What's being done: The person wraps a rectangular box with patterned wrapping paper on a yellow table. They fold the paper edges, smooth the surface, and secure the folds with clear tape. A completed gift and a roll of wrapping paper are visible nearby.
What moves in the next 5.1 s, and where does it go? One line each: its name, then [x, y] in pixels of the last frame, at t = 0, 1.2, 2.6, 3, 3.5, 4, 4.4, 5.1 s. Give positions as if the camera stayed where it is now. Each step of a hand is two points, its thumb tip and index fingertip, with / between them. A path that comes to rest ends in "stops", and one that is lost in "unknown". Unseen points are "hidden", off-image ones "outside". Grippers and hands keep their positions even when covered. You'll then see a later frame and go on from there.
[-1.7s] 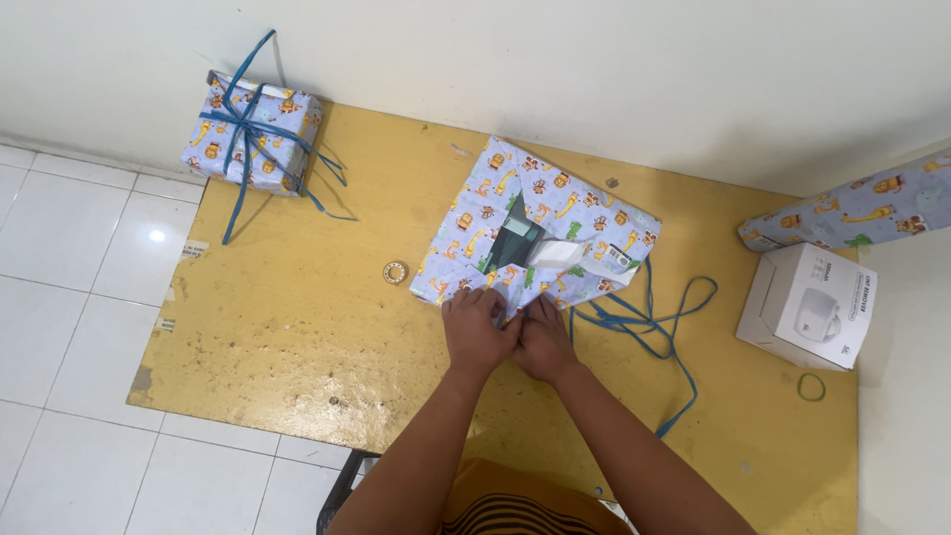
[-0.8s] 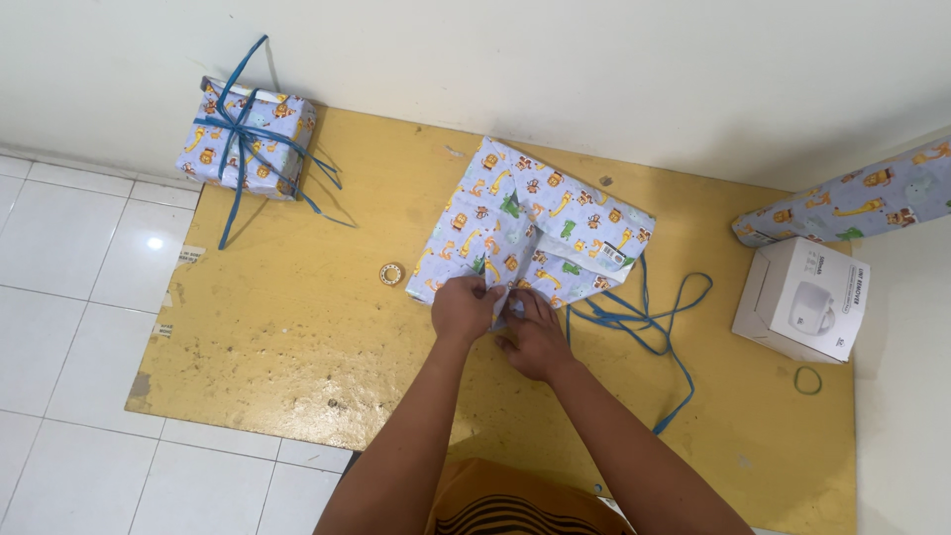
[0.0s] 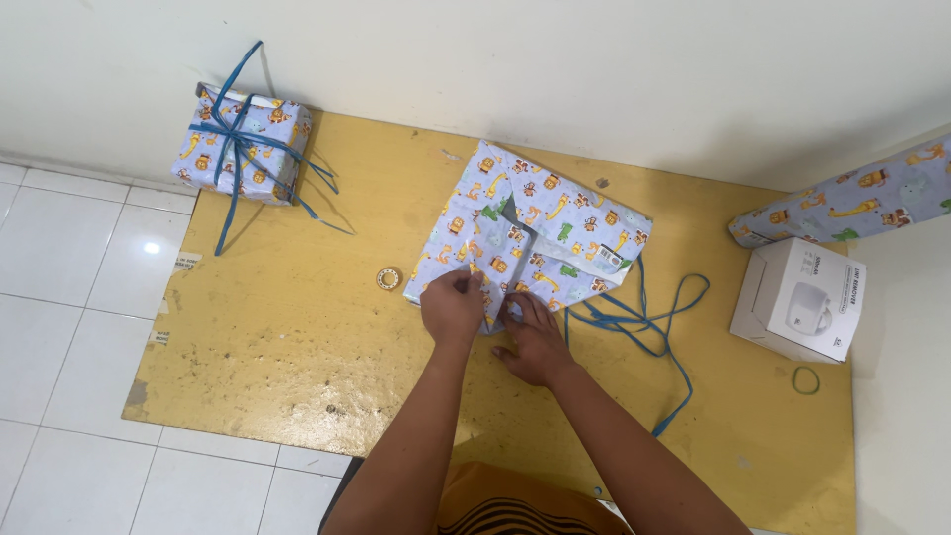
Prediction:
box partly wrapped in animal-print paper: [523, 236] [524, 234] [510, 276] [500, 300] [503, 300] [500, 299] stops
left hand: [479, 275]/[470, 278] [486, 276]/[489, 259] [476, 310]/[484, 292] [453, 322]/[465, 301] [459, 322]/[467, 303] [465, 330]/[467, 303] [482, 321]/[438, 274] [511, 338]/[495, 330]
right hand: [495, 353]/[500, 314] [488, 357]/[506, 297] [616, 301]/[628, 268] [578, 410]/[597, 323] [630, 369]/[626, 332] [596, 383]/[610, 355] [588, 377]/[614, 337] [573, 375]/[596, 332]

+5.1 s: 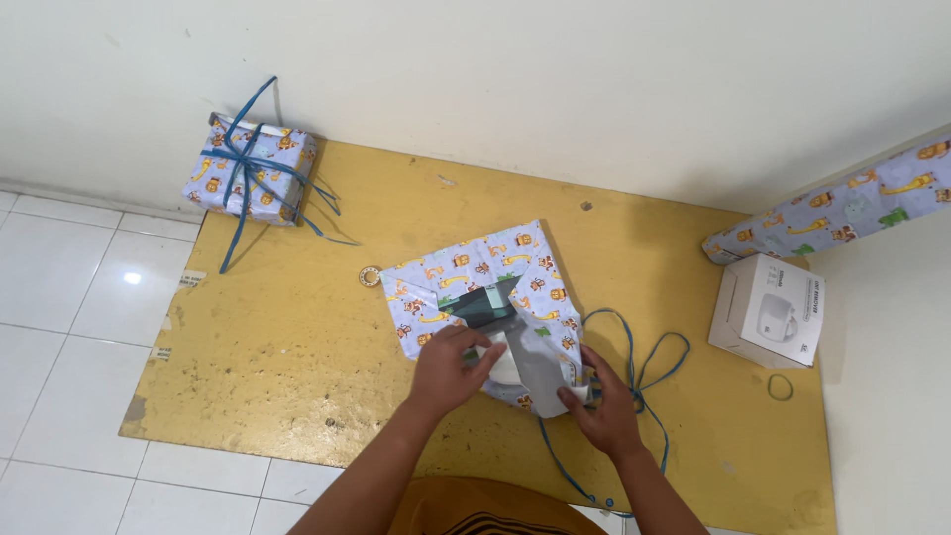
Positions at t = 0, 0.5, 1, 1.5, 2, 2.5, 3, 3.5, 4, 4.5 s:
box partly wrapped in animal-print paper: [487, 315] [482, 313] [483, 314] [483, 314] [483, 314] [481, 316] [482, 316] [482, 323] [483, 329] [479, 332]
left hand: [504, 351]/[488, 344] [561, 348]/[516, 313] [556, 350]/[514, 308] [557, 371]/[525, 300] [491, 421]/[500, 349] [465, 410]/[466, 391] [414, 334]/[411, 324] [427, 330]/[415, 311] [425, 331]/[413, 314] [451, 321]/[440, 318]
right hand: [563, 388]/[582, 346] [602, 360]/[586, 344] [594, 325]/[561, 327] [588, 323]/[567, 328] [580, 336]/[570, 327] [481, 460]/[483, 350] [474, 417]/[465, 391] [465, 476]/[473, 385] [479, 441]/[463, 409] [488, 465]/[482, 453]

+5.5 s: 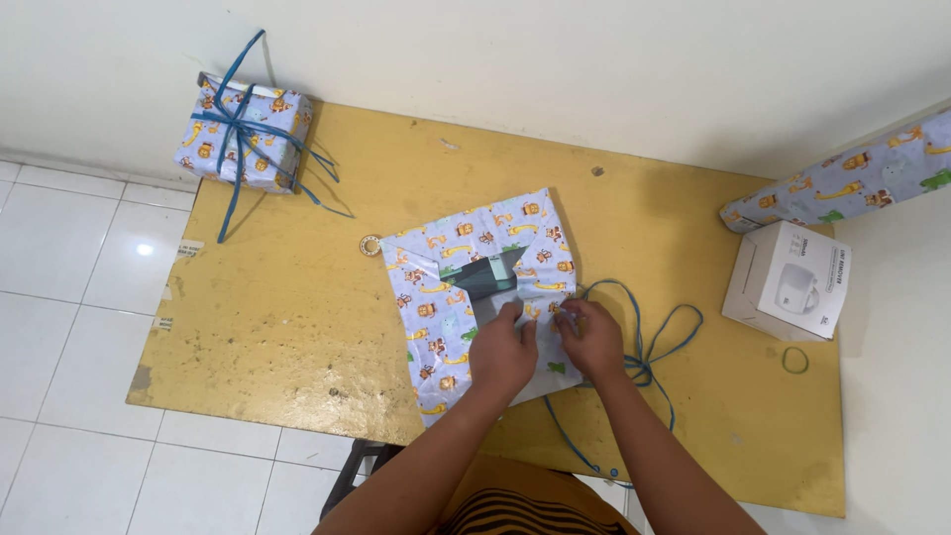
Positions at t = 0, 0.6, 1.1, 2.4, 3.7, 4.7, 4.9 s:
left hand: [533, 323]/[520, 312] [552, 304]/[536, 315] [540, 315]/[519, 302] [529, 294]/[521, 287] [503, 303]/[504, 297] [496, 313]/[492, 302] [494, 312]/[492, 299]
right hand: [560, 318]/[566, 307] [560, 318]/[561, 309] [552, 325]/[560, 312] [553, 321]/[562, 320] [550, 354]/[555, 340] [552, 313]/[573, 302] [535, 309]/[546, 274]

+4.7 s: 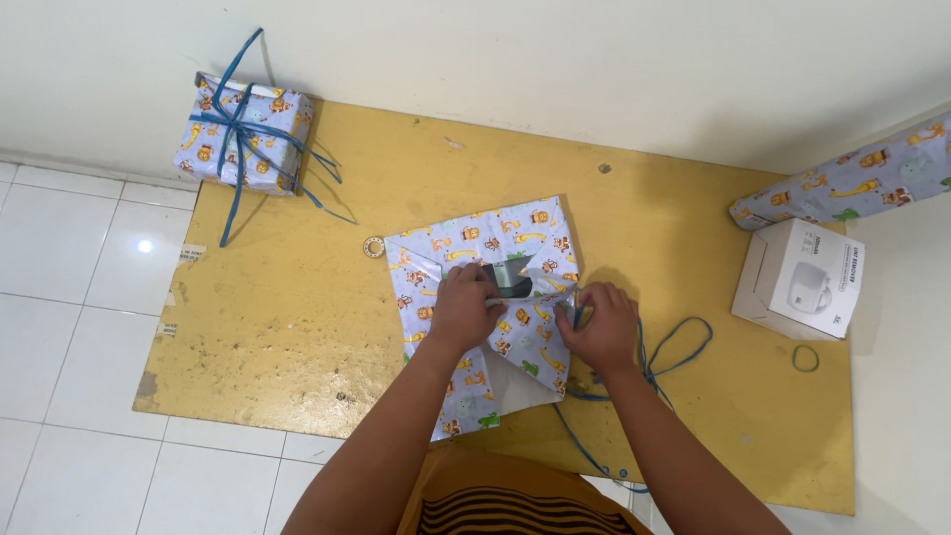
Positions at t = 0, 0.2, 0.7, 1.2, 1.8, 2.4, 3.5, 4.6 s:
left hand: [501, 312]/[498, 300] [499, 310]/[497, 297] [500, 310]/[495, 300] [526, 318]/[530, 286] [520, 305]/[528, 296] [520, 305]/[528, 295] [525, 298]/[521, 287] [522, 295]/[521, 284]
right hand: [558, 311]/[579, 300] [541, 308]/[553, 272] [551, 307]/[538, 289] [547, 301]/[539, 277] [523, 330]/[522, 323] [534, 329]/[546, 314] [545, 333]/[566, 303] [530, 330]/[539, 303]

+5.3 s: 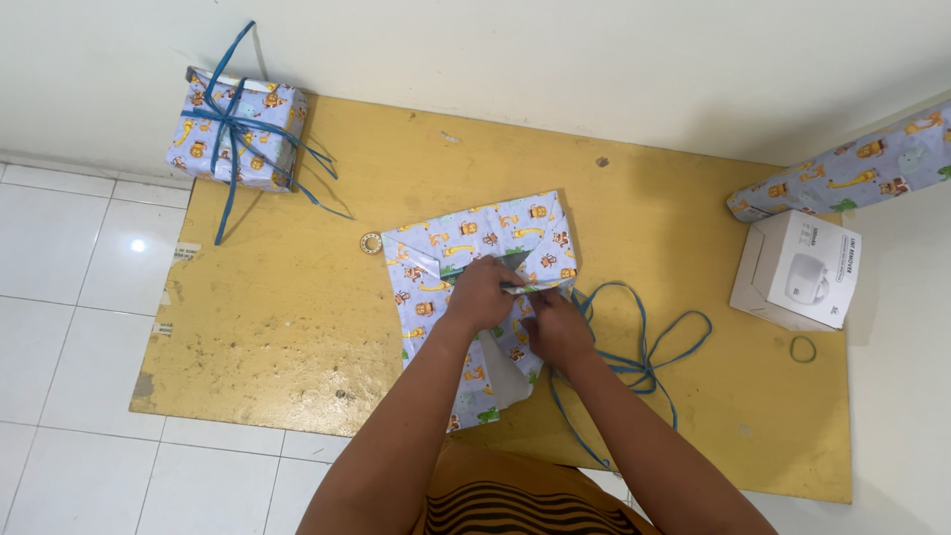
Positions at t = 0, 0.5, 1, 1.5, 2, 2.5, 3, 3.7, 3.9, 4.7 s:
left hand: [507, 294]/[520, 286] [512, 297]/[521, 282] [511, 286]/[514, 278] [518, 284]/[512, 277] [518, 281]/[509, 273] [512, 267]/[507, 265] [511, 262]/[504, 258] [495, 265]/[471, 275] [489, 263]/[472, 278] [500, 271]/[488, 279]
right hand: [526, 325]/[529, 292] [516, 328]/[519, 303] [515, 335]/[509, 299] [511, 339]/[499, 307] [515, 346]/[491, 320] [512, 344]/[489, 318] [510, 349]/[492, 326] [514, 354]/[482, 316] [515, 355]/[480, 314] [513, 355]/[492, 322]

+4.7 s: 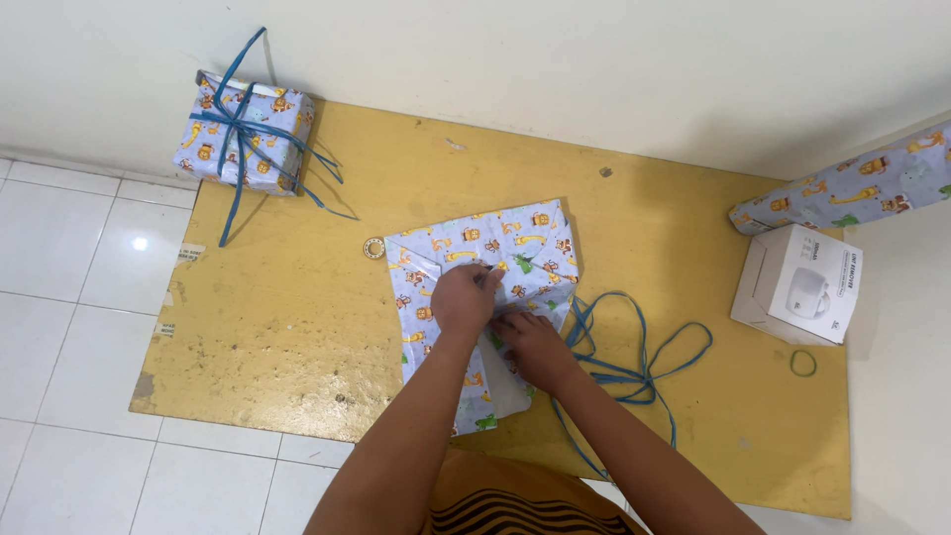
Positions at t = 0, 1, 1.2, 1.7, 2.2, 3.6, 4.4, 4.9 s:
left hand: [501, 274]/[489, 281] [505, 298]/[518, 267] [505, 302]/[517, 264] [508, 301]/[516, 267] [502, 294]/[518, 264] [502, 291]/[518, 268] [507, 293]/[521, 274] [508, 297]/[523, 271]
right hand: [512, 358]/[492, 325] [509, 355]/[498, 323] [510, 355]/[505, 311] [508, 352]/[508, 308] [512, 350]/[514, 312] [531, 405]/[531, 388] [608, 371]/[611, 361] [594, 333]/[602, 329]

